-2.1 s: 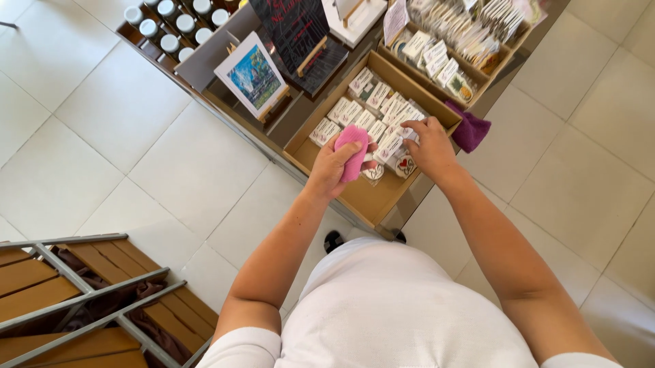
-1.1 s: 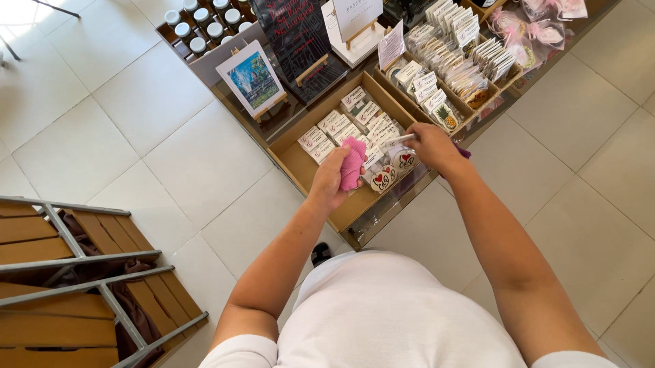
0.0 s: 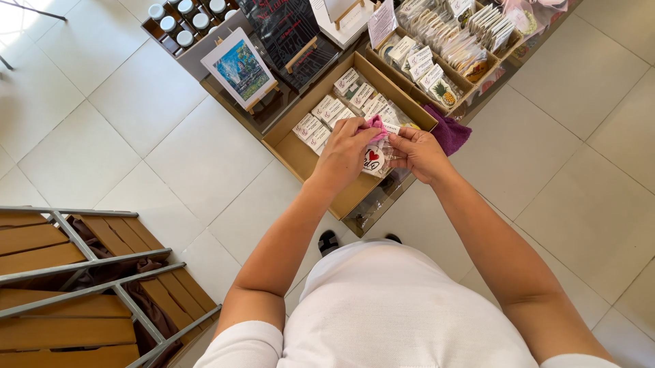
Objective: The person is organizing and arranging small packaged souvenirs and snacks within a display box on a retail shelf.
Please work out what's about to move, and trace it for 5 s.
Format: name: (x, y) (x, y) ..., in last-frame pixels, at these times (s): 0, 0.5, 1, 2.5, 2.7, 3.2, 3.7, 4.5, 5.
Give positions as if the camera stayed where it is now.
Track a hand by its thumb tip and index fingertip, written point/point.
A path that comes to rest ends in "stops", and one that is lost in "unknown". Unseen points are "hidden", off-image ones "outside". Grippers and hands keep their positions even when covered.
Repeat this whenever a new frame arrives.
pink cleaning cloth: (376, 130) (372, 136) (368, 146) (375, 135) (387, 135) (371, 152) (276, 126) (250, 121) (265, 124)
packaged red-heart keychain: (380, 149) (378, 157) (376, 151) (397, 156) (394, 160) (386, 142) (327, 136) (285, 135) (293, 137)
left hand: (365, 145)/(379, 131) (362, 157)/(377, 135) (359, 166)/(372, 149) (372, 153)/(374, 125) (379, 155)/(390, 130) (368, 164)/(377, 139) (279, 127)/(271, 110) (249, 122)/(248, 105) (265, 125)/(266, 106)
right hand: (392, 134)/(387, 135) (387, 138)/(378, 140) (391, 133)/(385, 136) (401, 135)/(381, 137) (397, 136)/(377, 138) (386, 123)/(367, 127) (339, 118)/(335, 122) (305, 129)/(301, 118) (324, 152)/(322, 147)

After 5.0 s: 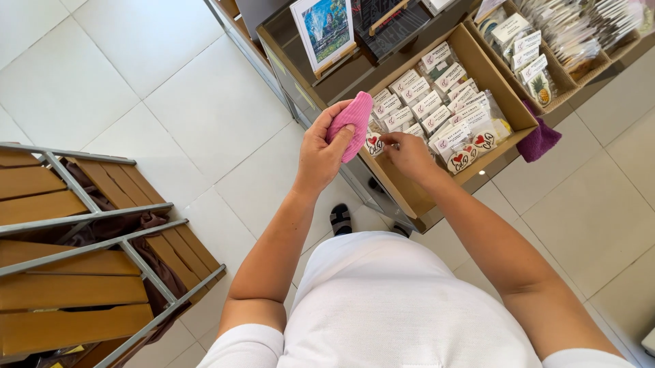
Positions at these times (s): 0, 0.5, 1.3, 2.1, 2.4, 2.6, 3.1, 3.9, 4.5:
pink cleaning cloth: (351, 125) (361, 130) (401, 133) (438, 132) (444, 136) (438, 139) (419, 147) (447, 159) (466, 143)
packaged red-heart keychain: (374, 139) (381, 135) (360, 133) stops
packaged red-heart keychain: (455, 152) (455, 152) (446, 150) (450, 153) (449, 160) (447, 154) (447, 134) (469, 142) (462, 163)
left hand: (352, 126)/(354, 103) (361, 131)/(362, 108) (402, 134)/(405, 110) (426, 153)/(441, 127) (426, 157)/(447, 134) (424, 160)/(444, 141) (407, 163)/(422, 150) (443, 170)/(455, 145) (447, 162)/(470, 141)
right hand: (386, 148)/(382, 141) (383, 143)/(378, 136) (441, 139)/(447, 123) (440, 135)/(433, 129) (435, 140)/(427, 136) (436, 140)/(425, 133) (453, 127)/(445, 127) (467, 123)/(442, 116) (456, 129)/(427, 125)

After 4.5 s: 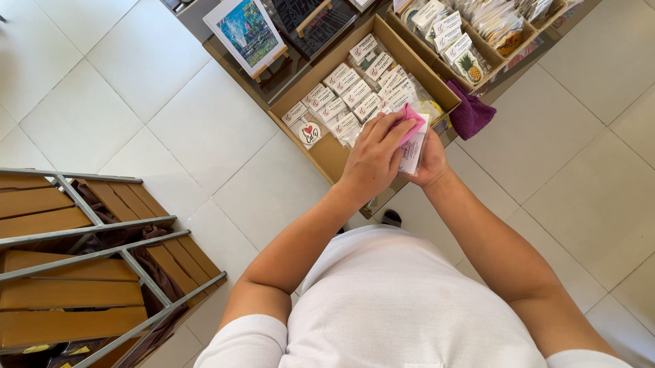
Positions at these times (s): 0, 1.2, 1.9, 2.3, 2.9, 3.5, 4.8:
pink cleaning cloth: (410, 124) (293, 117) (303, 120) (316, 117) (316, 118) (323, 120) (377, 119)
packaged red-heart keychain: (412, 144) (343, 121) (335, 117) (341, 116) (298, 123) stops
packaged red-heart keychain: hidden (390, 100) (390, 100) (390, 100) (390, 100) (387, 108) (377, 136)
left hand: (398, 145)/(413, 121) (293, 118)/(295, 99) (302, 121)/(303, 100) (316, 117)/(317, 97) (315, 117)/(316, 97) (322, 119)/(325, 99) (367, 141)/(380, 116)
right hand: (412, 115)/(383, 115) (356, 103)/(351, 99) (347, 105)/(347, 89) (363, 109)/(358, 98) (362, 127)/(358, 116) (417, 101)/(412, 87) (394, 115)/(389, 116)

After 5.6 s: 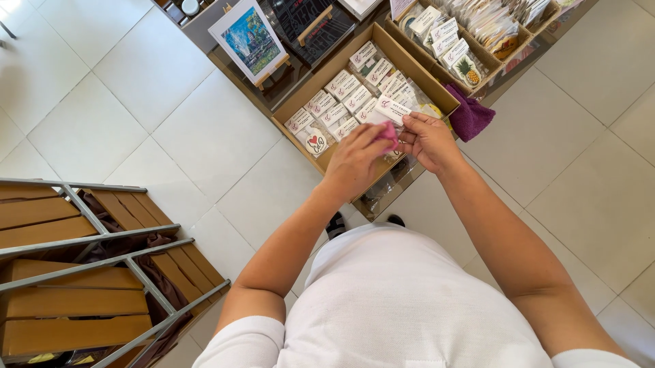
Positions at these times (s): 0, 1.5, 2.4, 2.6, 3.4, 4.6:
pink cleaning cloth: (387, 136) (406, 132) (354, 151) (301, 127) (287, 126) (265, 111)
packaged red-heart keychain: (390, 125) (403, 136) (374, 129) (350, 128) (322, 116) (304, 114)
left hand: (376, 157)/(392, 143) (395, 152)/(415, 135) (360, 159)/(363, 136) (303, 133)/(302, 113) (286, 130)/(288, 112) (263, 111)/(263, 94)
right hand: (407, 117)/(400, 118) (406, 111)/(376, 114) (380, 106)/(363, 113) (363, 106)/(353, 110) (333, 108)/(333, 95) (330, 122)/(324, 116)

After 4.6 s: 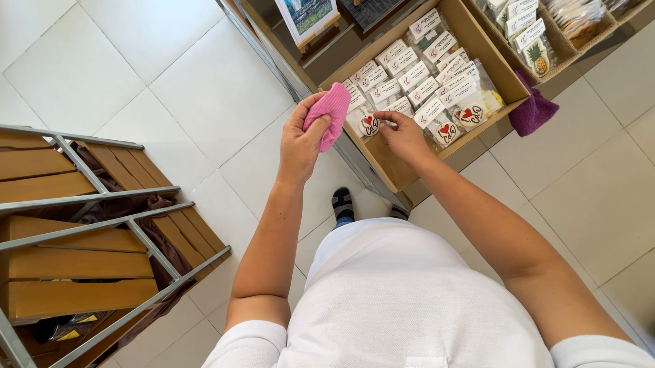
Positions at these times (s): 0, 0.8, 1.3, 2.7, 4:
pink cleaning cloth: (329, 114) (388, 124) (392, 128) (447, 121) (457, 139)
packaged red-heart keychain: (362, 119) (388, 130) stops
packaged red-heart keychain: (439, 124) (439, 124) (450, 144) (482, 159) (499, 152)
left hand: (327, 115)/(328, 95) (386, 123)/(389, 103) (390, 128)/(392, 109) (431, 140)/(448, 116) (444, 153)/(462, 128)
right hand: (380, 126)/(374, 117) (436, 129)/(424, 109) (434, 132)/(431, 120) (438, 137)/(428, 128) (477, 114)/(451, 108)

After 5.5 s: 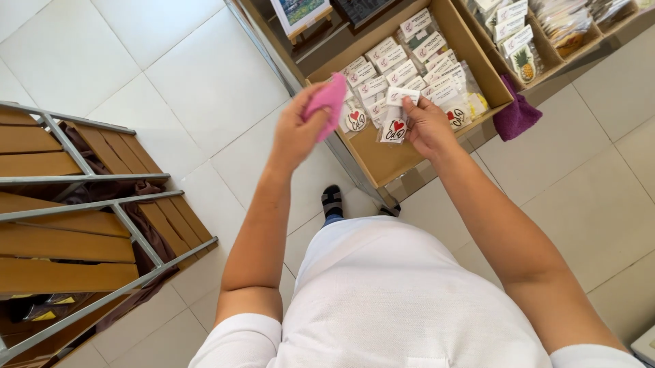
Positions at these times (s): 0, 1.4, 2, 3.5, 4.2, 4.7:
pink cleaning cloth: (326, 104) (341, 102) (365, 111) (425, 105) (437, 104) (414, 124)
packaged red-heart keychain: (397, 117) (373, 117) hidden (358, 128) stops
packaged red-heart keychain: (451, 109) (451, 109) (457, 92) (449, 113) (444, 127) (453, 111)
left hand: (326, 111)/(326, 85) (338, 105)/(341, 83) (361, 110)/(366, 87) (413, 126)/(427, 97) (411, 125)/(438, 106) (398, 144)/(416, 120)
right hand: (408, 97)/(401, 95) (390, 114)/(386, 101) (435, 103)/(437, 89) (439, 108)/(431, 102) (432, 116)/(424, 116) (456, 108)/(448, 102)

